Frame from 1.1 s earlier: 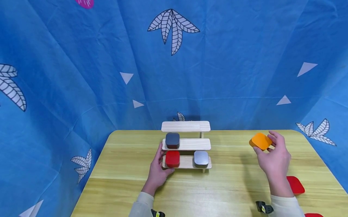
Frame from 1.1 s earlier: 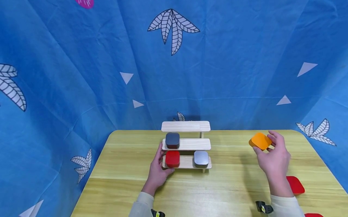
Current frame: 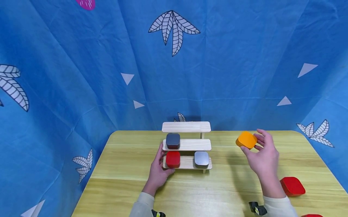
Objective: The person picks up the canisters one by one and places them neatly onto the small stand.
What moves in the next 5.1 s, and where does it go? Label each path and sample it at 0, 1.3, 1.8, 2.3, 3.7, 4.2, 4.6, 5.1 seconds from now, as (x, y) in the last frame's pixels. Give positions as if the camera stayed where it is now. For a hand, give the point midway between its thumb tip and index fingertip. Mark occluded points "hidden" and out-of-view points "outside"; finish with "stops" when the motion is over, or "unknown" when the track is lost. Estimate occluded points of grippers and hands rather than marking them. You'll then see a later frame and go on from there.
orange square canister: (246, 140) (229, 139) (224, 139) (218, 140) (203, 142) stops
right hand: (250, 138) (232, 138) (227, 138) (220, 139) (206, 141) stops

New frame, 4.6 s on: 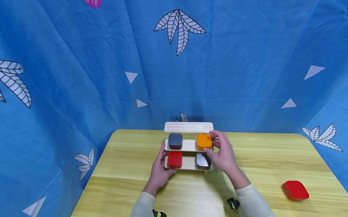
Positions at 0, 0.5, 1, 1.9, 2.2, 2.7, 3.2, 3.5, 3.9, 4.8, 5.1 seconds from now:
right hand: (208, 141) (208, 141) (210, 143) (216, 145) (220, 145) (226, 146) (232, 150) (238, 152) (242, 153) (253, 158) (257, 159)

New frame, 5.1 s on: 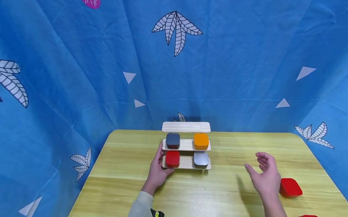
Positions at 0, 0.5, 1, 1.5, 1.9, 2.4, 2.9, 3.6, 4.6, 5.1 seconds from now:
red square canister: (290, 188) (290, 188) (290, 188) (290, 188) (290, 188) (290, 188) (290, 188) (290, 185) (287, 184) (285, 182)
right hand: (252, 157) (261, 161) (268, 165) (274, 168) (278, 170) (279, 172) (285, 175) (286, 182) (287, 182) (286, 178)

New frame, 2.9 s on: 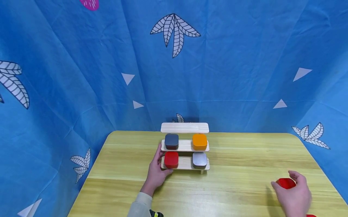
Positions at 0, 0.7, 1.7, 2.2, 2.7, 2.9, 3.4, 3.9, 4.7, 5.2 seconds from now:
red square canister: (286, 184) (286, 186) (284, 184) (281, 182) (279, 178) (278, 176) (275, 171) (272, 167) (264, 160) (260, 156)
right hand: (282, 175) (283, 182) (285, 182) (283, 178) (282, 173) (282, 171) (281, 164) (279, 160) (274, 153) (271, 150)

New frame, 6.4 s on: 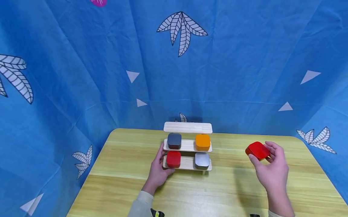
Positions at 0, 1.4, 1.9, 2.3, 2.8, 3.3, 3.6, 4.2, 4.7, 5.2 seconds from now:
red square canister: (258, 151) (242, 141) (236, 138) (233, 136) (229, 136) (225, 135) (221, 134) (216, 132) (212, 131) (209, 130)
right hand: (259, 147) (244, 138) (238, 135) (234, 134) (229, 133) (226, 132) (223, 132) (217, 130) (214, 129) (209, 128)

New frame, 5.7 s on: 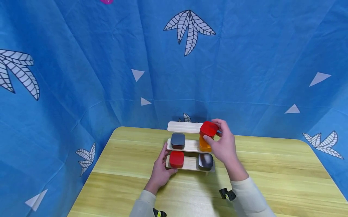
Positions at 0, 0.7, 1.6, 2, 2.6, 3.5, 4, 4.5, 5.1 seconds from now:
red square canister: (209, 130) (202, 128) (192, 126) (189, 125) (185, 124) (181, 123) stops
right hand: (209, 128) (202, 126) (192, 126) (189, 124) (185, 122) (181, 121) (179, 122) (179, 122) (182, 123)

